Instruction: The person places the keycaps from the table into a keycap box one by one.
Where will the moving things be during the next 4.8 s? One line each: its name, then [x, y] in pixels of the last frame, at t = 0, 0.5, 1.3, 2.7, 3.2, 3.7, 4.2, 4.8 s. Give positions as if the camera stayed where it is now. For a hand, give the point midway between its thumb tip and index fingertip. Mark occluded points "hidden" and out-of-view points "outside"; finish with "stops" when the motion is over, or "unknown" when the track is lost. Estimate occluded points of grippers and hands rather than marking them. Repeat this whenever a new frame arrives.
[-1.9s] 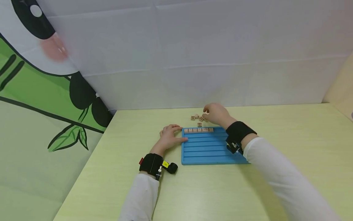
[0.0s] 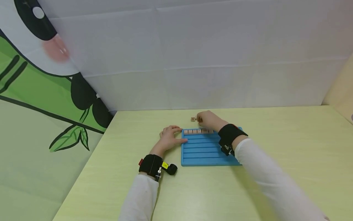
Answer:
small beige keycap: [200, 124] [200, 123] [203, 128] [212, 126] [213, 123] [212, 122] [213, 124] [211, 126]
right hand: [193, 123] [193, 124] [198, 129] [203, 127] [205, 123] [204, 122] [205, 125] [205, 126]

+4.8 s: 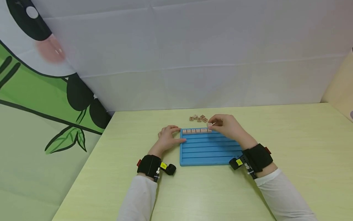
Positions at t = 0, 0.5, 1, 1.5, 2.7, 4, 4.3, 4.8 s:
right hand: [203, 125] [205, 124] [209, 125] [210, 125] [209, 129] [207, 129] [210, 128] [215, 123]

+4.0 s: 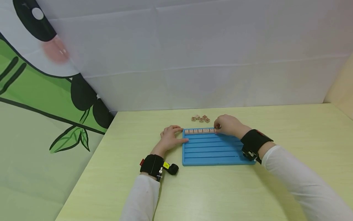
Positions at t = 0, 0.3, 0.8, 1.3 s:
right hand: [210, 130] [212, 130] [218, 125] [211, 114]

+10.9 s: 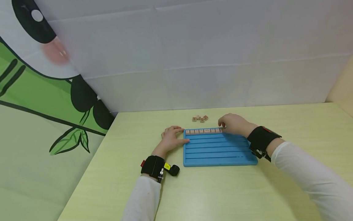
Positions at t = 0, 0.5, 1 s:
right hand: [215, 129] [215, 128] [213, 120]

